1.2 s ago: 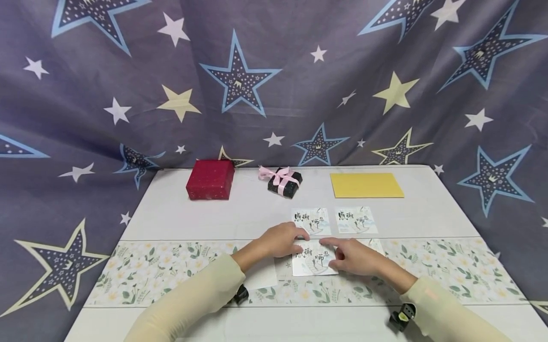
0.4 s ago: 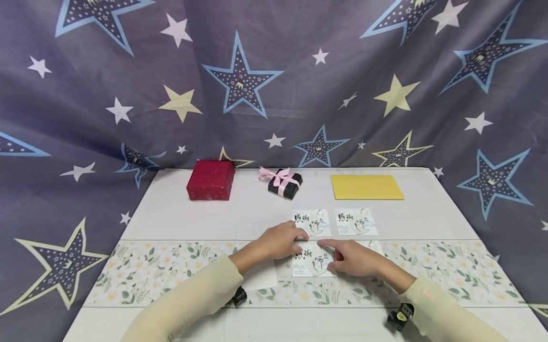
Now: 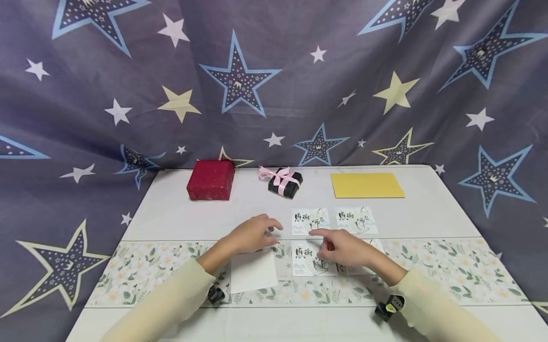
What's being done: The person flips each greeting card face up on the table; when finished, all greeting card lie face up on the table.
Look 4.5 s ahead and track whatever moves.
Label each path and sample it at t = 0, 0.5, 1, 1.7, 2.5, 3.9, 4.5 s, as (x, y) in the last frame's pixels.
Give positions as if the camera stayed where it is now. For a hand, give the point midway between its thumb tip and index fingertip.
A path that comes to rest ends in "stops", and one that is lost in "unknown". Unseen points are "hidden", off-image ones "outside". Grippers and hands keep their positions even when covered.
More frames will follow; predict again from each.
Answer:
white greeting card with calligraphy front: (253, 271) (253, 271) (253, 271) (253, 272) (257, 251) (270, 229) (266, 223)
left hand: (275, 235) (241, 250) (231, 263) (231, 266) (232, 249) (250, 226) (250, 221)
right hand: (307, 244) (276, 251) (264, 252) (265, 260) (272, 247) (280, 222) (273, 217)

